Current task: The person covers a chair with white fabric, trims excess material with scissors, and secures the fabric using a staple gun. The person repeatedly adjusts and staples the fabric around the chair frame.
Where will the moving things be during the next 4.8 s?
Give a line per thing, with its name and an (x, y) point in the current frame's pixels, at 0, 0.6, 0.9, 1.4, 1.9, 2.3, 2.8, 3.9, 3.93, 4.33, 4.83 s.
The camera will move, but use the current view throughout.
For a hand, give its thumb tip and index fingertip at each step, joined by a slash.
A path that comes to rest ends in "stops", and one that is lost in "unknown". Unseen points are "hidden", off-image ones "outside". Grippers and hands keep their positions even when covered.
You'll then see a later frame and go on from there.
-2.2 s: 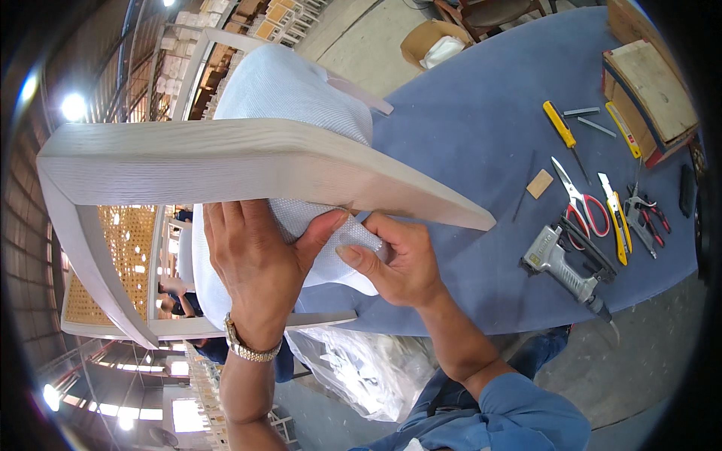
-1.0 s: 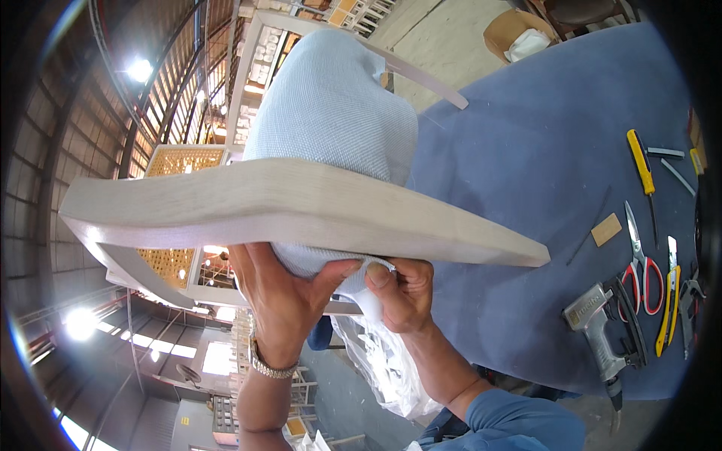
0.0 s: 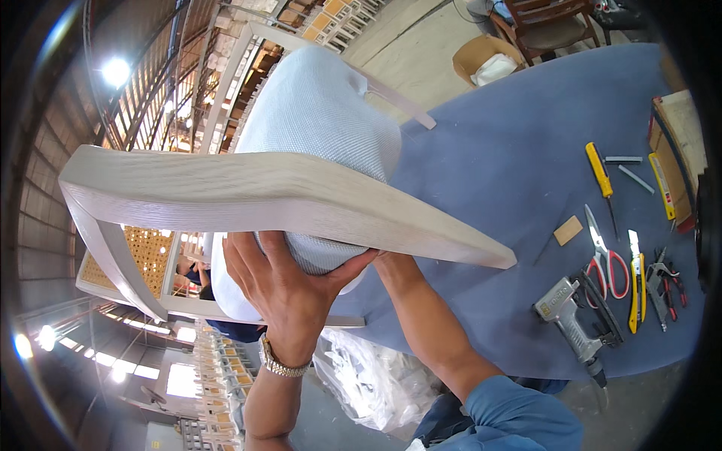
white seat fabric: (310, 158) (294, 207) (265, 240) (261, 243) (257, 230) (255, 233) (259, 230) (291, 238) (289, 240) (268, 220) (288, 220)
silver pneumatic staple gun: (573, 316) (573, 316) (571, 313) (569, 291) (416, 326) (411, 319) (404, 325) (387, 335) (383, 332) (378, 316) (367, 323)
left hand: (364, 254)/(259, 200) (378, 243)/(285, 195) (387, 246)/(282, 191) (386, 248)/(286, 182) (371, 239)/(287, 182) (313, 228)/(287, 180) (328, 229)/(288, 182) (335, 240)/(248, 210) (333, 240)/(244, 212) (280, 373)/(279, 363) (344, 304)/(319, 274)
right hand: (349, 183)/(346, 154) (374, 248)/(369, 230) (549, 330)/(559, 304) (550, 315)/(564, 281) (437, 323)/(396, 284) (448, 314)/(394, 275) (445, 318)/(388, 279) (399, 336)/(370, 310) (393, 333)/(365, 306) (390, 316)/(365, 287) (387, 310)/(367, 288)

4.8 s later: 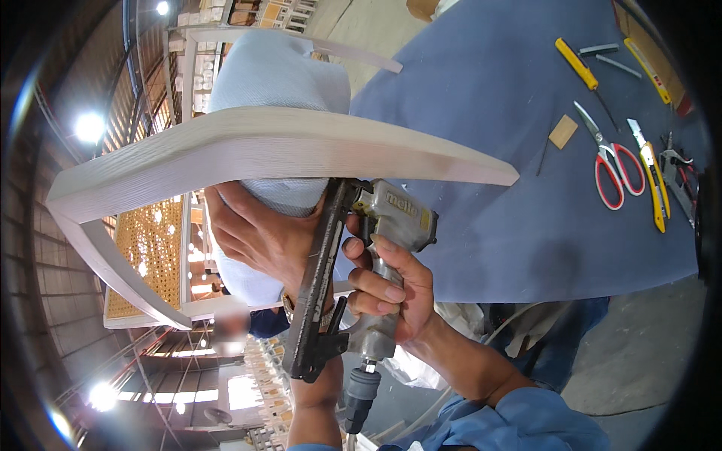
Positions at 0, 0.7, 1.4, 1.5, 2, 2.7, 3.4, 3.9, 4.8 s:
wooden armchair with cane back: (243, 169) (243, 169) (243, 169) (243, 169) (243, 169) (228, 206) (246, 196) (241, 166) (213, 199)
white seat fabric: (276, 186) (280, 168) (287, 164) (280, 162) (274, 148) (235, 220) (226, 220) (225, 185) (169, 229)
silver pneumatic staple gun: (363, 259) (365, 248) (371, 240) (362, 231) (361, 228) (556, 261) (561, 227) stops
left hand: (345, 250)/(310, 224) (338, 179)/(233, 162) (311, 143)/(240, 109) (309, 140)/(235, 110) (323, 147)/(240, 109) (372, 135)/(249, 113) (255, 305)/(244, 308) (223, 234)/(219, 241) (241, 331)/(235, 315)
right hand: (383, 242)/(356, 223) (385, 225)/(358, 201) (378, 240)/(354, 205) (369, 231)/(346, 197) (365, 227)/(346, 196) (558, 284)/(570, 240) (468, 60)/(467, 37) (237, 327)/(217, 292) (184, 37)/(206, 34)

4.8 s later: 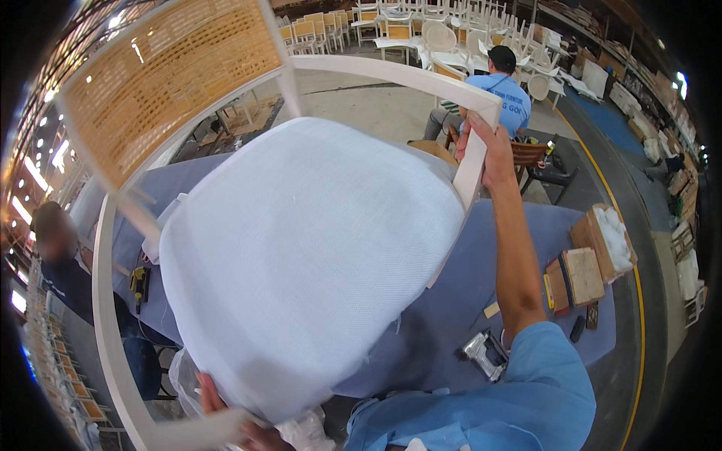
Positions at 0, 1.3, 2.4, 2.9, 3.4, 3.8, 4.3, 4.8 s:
wooden armchair with cane back: (288, 231) (380, 251) stops
white seat fabric: (305, 254) (380, 293) (383, 325) (392, 370) (393, 394) (396, 296) (425, 338) (416, 364)
red and white handled scissors: (508, 325) (508, 325) (508, 325) (508, 325) (508, 325) (508, 325) (504, 321) (446, 441)
left hand: (243, 426)/(192, 390) (242, 371)/(243, 354) (340, 424)/(325, 410) (346, 427)/(329, 416) (358, 425)/(340, 414) (347, 428)/(324, 414) (351, 450)/(338, 441) (363, 406)/(368, 399)
right hand: (470, 113)/(462, 125) (550, 172)/(531, 176) (390, 387)/(361, 377) (396, 402)/(367, 406) (395, 401)/(383, 410) (440, 401)/(430, 392) (510, 331)/(512, 313) outside/(431, 435)

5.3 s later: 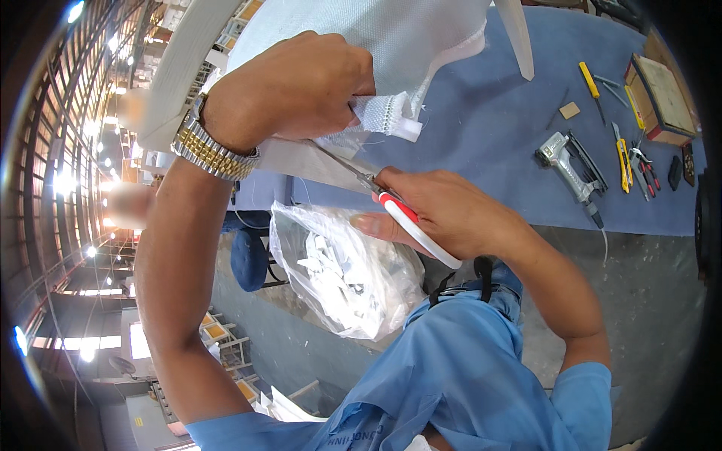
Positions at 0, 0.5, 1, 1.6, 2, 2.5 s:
white seat fabric: (378, 45) (375, 39) (369, 25) (320, 37) (323, 43) (345, 33)
red and white handled scissors: (386, 197) (365, 179) (363, 179) (612, 176) (619, 177) (619, 177)
left hand: (338, 108)/(356, 97) (341, 101)/(362, 97) (335, 97)/(352, 97) (340, 195)/(312, 172) (346, 139)/(312, 155) (364, 161)/(359, 146)
right hand: (361, 223)/(394, 198) (339, 205)/(383, 189) (341, 198)/(370, 174) (609, 179)/(611, 168) (438, 86)/(399, 59) (341, 153)/(321, 141)

